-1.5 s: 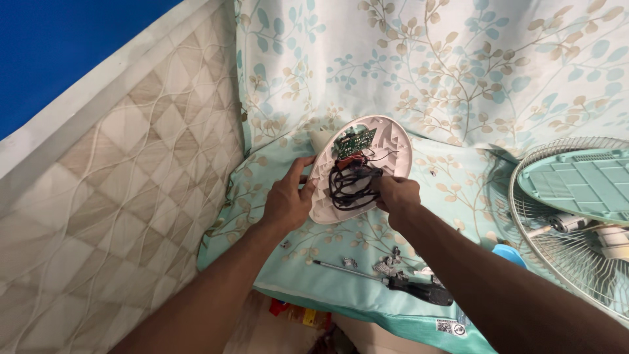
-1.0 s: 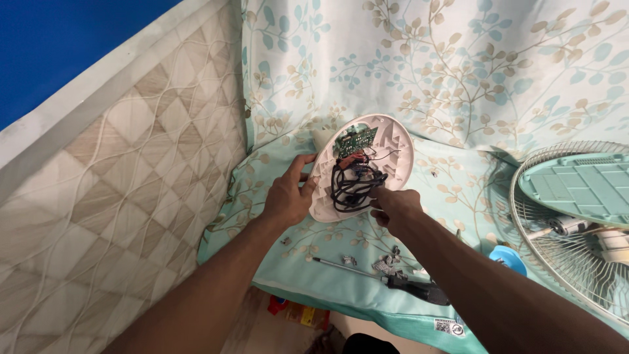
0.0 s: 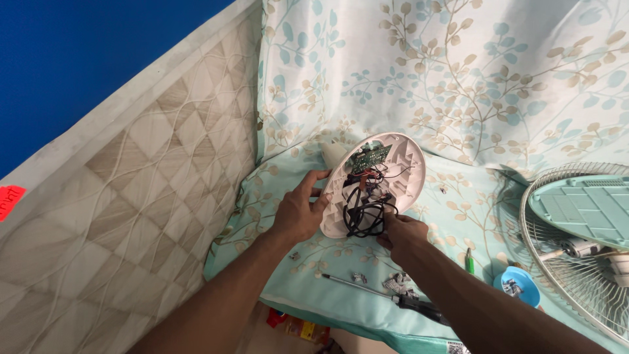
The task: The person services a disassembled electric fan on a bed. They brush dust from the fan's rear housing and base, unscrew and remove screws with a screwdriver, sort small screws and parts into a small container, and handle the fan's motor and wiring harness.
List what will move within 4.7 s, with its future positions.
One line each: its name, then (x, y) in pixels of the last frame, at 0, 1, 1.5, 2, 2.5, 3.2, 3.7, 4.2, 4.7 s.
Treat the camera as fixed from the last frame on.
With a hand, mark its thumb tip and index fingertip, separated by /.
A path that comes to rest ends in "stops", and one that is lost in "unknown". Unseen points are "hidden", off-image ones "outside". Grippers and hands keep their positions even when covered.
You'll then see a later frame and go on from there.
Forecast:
coiled black power cord: (369, 213) (367, 212) (366, 211) (366, 212) (369, 213) (383, 216) stops
left hand: (329, 196)/(327, 175) (330, 198)/(328, 177) (330, 198)/(328, 177) (332, 197)/(329, 175) (332, 197)/(328, 175) (335, 203)/(322, 186) (374, 213)/(364, 209) (435, 225)/(424, 218) (460, 249)/(447, 245)
right hand: (385, 206)/(384, 217) (379, 204)/(377, 209) (381, 201)/(383, 207) (380, 203)/(375, 209) (393, 213)/(391, 215) (404, 213)/(403, 217) (441, 209)/(436, 210) (488, 215)/(482, 212) (509, 242)/(501, 238)

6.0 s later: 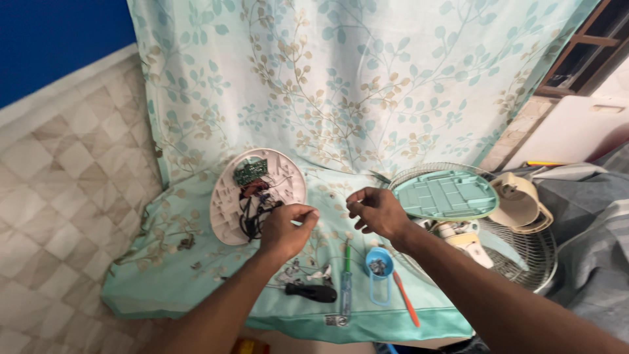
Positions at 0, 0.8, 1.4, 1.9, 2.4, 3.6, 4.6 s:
small white wrapper with screws: (321, 273) (321, 273) (321, 273) (321, 275) (322, 265) (362, 253) (376, 265)
left hand: (316, 215)/(313, 213) (305, 243)/(305, 239) (310, 276)/(311, 268) (313, 279)/(313, 273) (317, 263)/(317, 258) (359, 249)/(357, 243) (370, 255)/(372, 254)
right hand: (350, 206)/(350, 206) (327, 250)/(335, 243) (327, 281)/(332, 264) (328, 280)/(328, 267) (325, 266)/(327, 260) (368, 249)/(368, 250) (380, 262)/(384, 253)

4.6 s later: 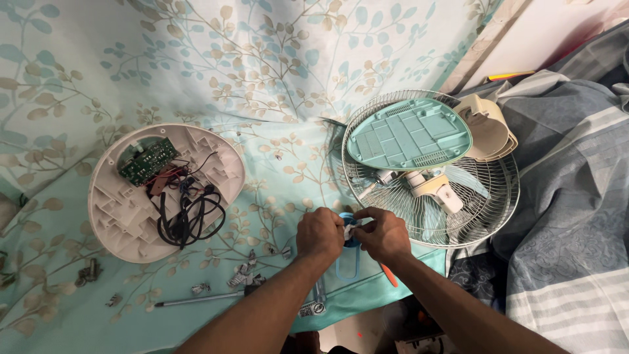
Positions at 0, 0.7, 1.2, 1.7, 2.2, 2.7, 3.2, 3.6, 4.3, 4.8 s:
small bunch of metal screws: (248, 265) (248, 265) (248, 265) (248, 265) (252, 262) (256, 259) (259, 257) (257, 258) (254, 262) (253, 238)
left hand: (341, 226)/(342, 224) (339, 233)/(337, 222) (292, 247)/(285, 234) (231, 277)/(226, 264) (250, 264)/(245, 251) (242, 261)/(248, 253) (255, 261)/(253, 253) (251, 262)/(251, 257) (251, 263)/(247, 258) (252, 245)/(250, 231)
right hand: (352, 232)/(355, 218) (354, 226)/(354, 215) (309, 235)/(310, 223) (273, 259)/(273, 242) (289, 259)/(281, 240) (276, 254)/(274, 247) (266, 260)/(263, 251) (268, 261)/(262, 254) (260, 264)/(259, 259) (258, 243)/(257, 236)

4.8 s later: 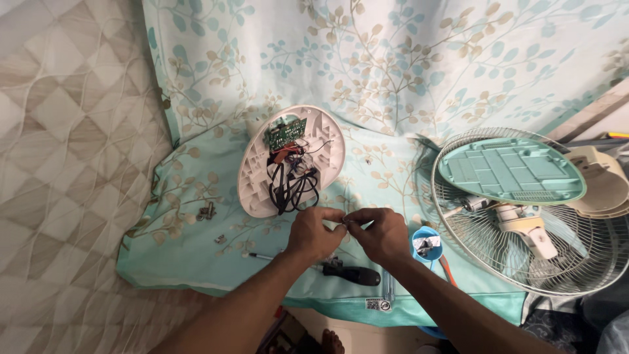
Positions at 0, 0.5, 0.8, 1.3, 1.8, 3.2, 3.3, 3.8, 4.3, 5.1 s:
small bunch of metal screws: (345, 222) (347, 214) (347, 216) (354, 214) (402, 216) (442, 235) (439, 235) (431, 243) (425, 247) (422, 249)
left hand: (344, 227)/(343, 216) (345, 218)/(346, 203) (341, 223)/(339, 214) (349, 227)/(347, 214) (395, 225)/(395, 217) (439, 240)/(434, 234) (434, 241)/(431, 238) (421, 240)/(424, 236) (427, 246)/(428, 242) (424, 244)/(422, 244)
right hand: (351, 227)/(349, 221) (350, 217)/(349, 213) (349, 221)/(348, 216) (355, 216)/(354, 215) (406, 219)/(403, 219) (449, 239)/(451, 240) (448, 241)/(449, 240) (440, 249)/(439, 237) (430, 250)/(430, 242) (444, 242)/(445, 236)

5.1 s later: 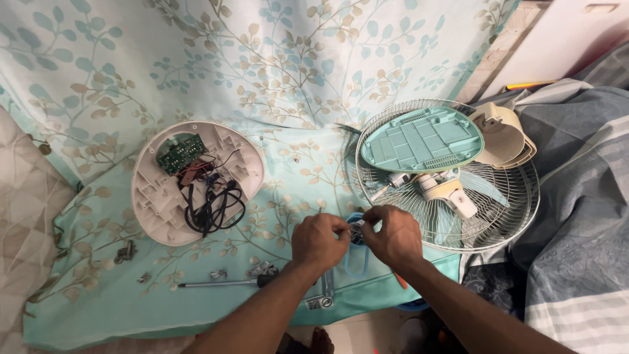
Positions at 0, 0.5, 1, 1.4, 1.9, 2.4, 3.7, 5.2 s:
small bunch of metal screws: (261, 269) (261, 269) (261, 269) (261, 269) (261, 269) (260, 266) (266, 257) (327, 230)
left hand: (347, 231)/(347, 231) (296, 244)/(296, 240) (234, 270)/(235, 265) (238, 275)/(239, 271) (244, 275)/(244, 269) (251, 270)/(250, 265) (254, 260)/(255, 253) (322, 236)/(319, 233)
right hand: (366, 225)/(367, 217) (311, 239)/(313, 230) (275, 268)/(274, 258) (275, 283)/(275, 269) (264, 277)/(266, 263) (262, 270)/(260, 262) (264, 268)/(269, 252) (329, 234)/(332, 231)

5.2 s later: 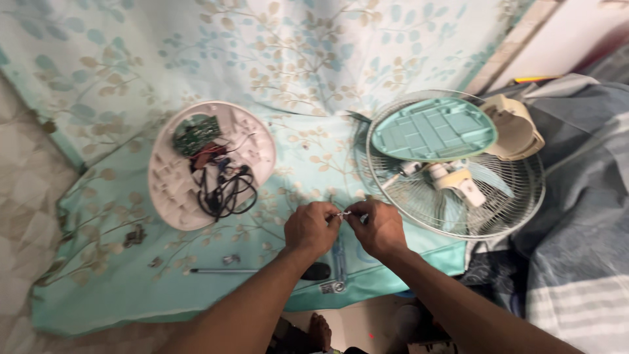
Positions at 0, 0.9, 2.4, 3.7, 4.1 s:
small bunch of metal screws: (343, 214) (373, 215) hidden hidden hidden
left hand: (340, 219)/(337, 216) (367, 220)/(367, 214) (245, 232)/(243, 229) (216, 260)/(216, 255) (215, 257)/(213, 254)
right hand: (348, 217)/(349, 215) (383, 216)/(381, 208) (264, 218)/(268, 215) (225, 262)/(228, 255) (222, 261)/(224, 254)

